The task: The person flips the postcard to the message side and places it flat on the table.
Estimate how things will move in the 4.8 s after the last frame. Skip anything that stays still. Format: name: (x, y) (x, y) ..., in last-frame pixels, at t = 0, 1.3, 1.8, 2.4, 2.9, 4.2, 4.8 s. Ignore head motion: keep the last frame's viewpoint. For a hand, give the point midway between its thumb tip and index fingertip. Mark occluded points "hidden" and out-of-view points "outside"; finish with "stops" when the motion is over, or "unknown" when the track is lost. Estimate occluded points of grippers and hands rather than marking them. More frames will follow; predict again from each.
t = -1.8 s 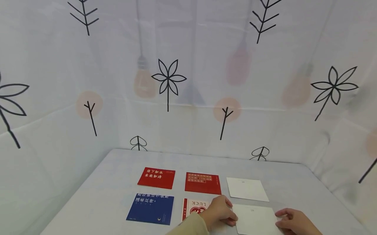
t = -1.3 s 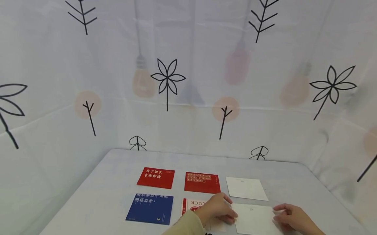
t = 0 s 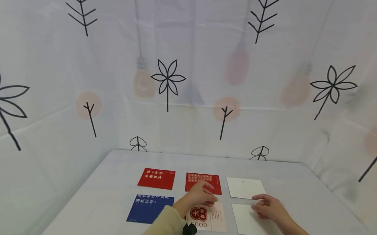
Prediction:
left hand: (221, 195) (200, 187) (196, 184) (193, 180) stops
right hand: (259, 205) (237, 193) (234, 189) (230, 185) (229, 183) (223, 182) (223, 182)

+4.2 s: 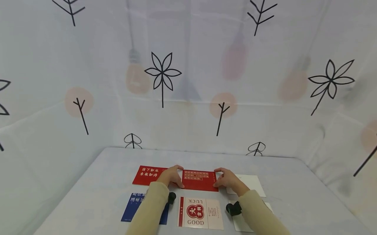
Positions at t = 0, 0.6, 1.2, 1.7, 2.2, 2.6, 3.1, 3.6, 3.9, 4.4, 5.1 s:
red postcard with boxed gold characters and white back: (200, 181) (199, 180) (199, 180) (200, 179) (200, 178) (200, 176) (200, 175) stops
right hand: (220, 179) (220, 180) (221, 179) (222, 177) (223, 178) (223, 177) (224, 175) stops

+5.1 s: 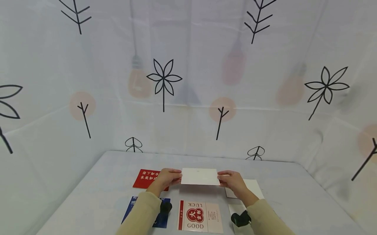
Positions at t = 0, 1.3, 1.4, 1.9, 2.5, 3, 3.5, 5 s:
red postcard with boxed gold characters and white back: (200, 176) (197, 178) (197, 179) (196, 181) (196, 183) stops
left hand: (186, 175) (185, 178) (185, 178) (184, 180) stops
right hand: (224, 176) (220, 178) (220, 179) (219, 181) (218, 184) (218, 185) (218, 185) (215, 186)

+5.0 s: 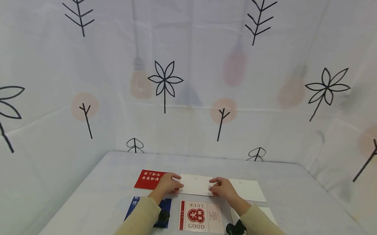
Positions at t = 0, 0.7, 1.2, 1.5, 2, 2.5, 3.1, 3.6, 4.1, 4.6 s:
left hand: (187, 183) (189, 189) (187, 195) (187, 197) (188, 204) (187, 209) stops
right hand: (216, 187) (212, 193) (215, 198) (216, 201) (221, 208) (224, 214) (225, 215) (225, 215) (226, 213) (226, 212)

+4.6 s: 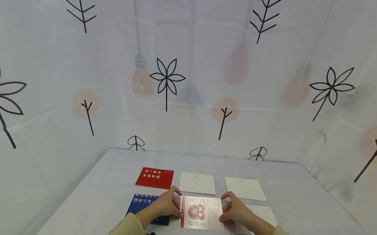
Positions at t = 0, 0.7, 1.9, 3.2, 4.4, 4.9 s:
pink GOOD LUCK postcard with white back: (201, 213) (200, 204) (200, 197) (200, 202) (198, 208) (198, 212)
left hand: (188, 207) (185, 197) (185, 195) (186, 197) (185, 202) (184, 205)
right hand: (226, 211) (226, 206) (226, 201) (225, 203) (224, 205) (224, 210)

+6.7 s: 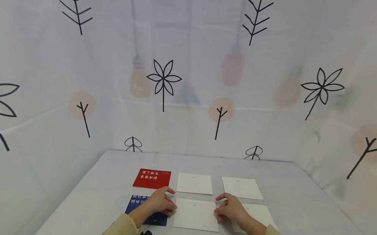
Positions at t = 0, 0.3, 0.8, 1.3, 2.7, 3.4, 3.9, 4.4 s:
left hand: (181, 202) (180, 200) (176, 195) (171, 192) (160, 185) (152, 180) (146, 176) (141, 174)
right hand: (221, 209) (218, 206) (213, 201) (206, 200) (192, 192) (184, 190) (179, 187) (176, 181)

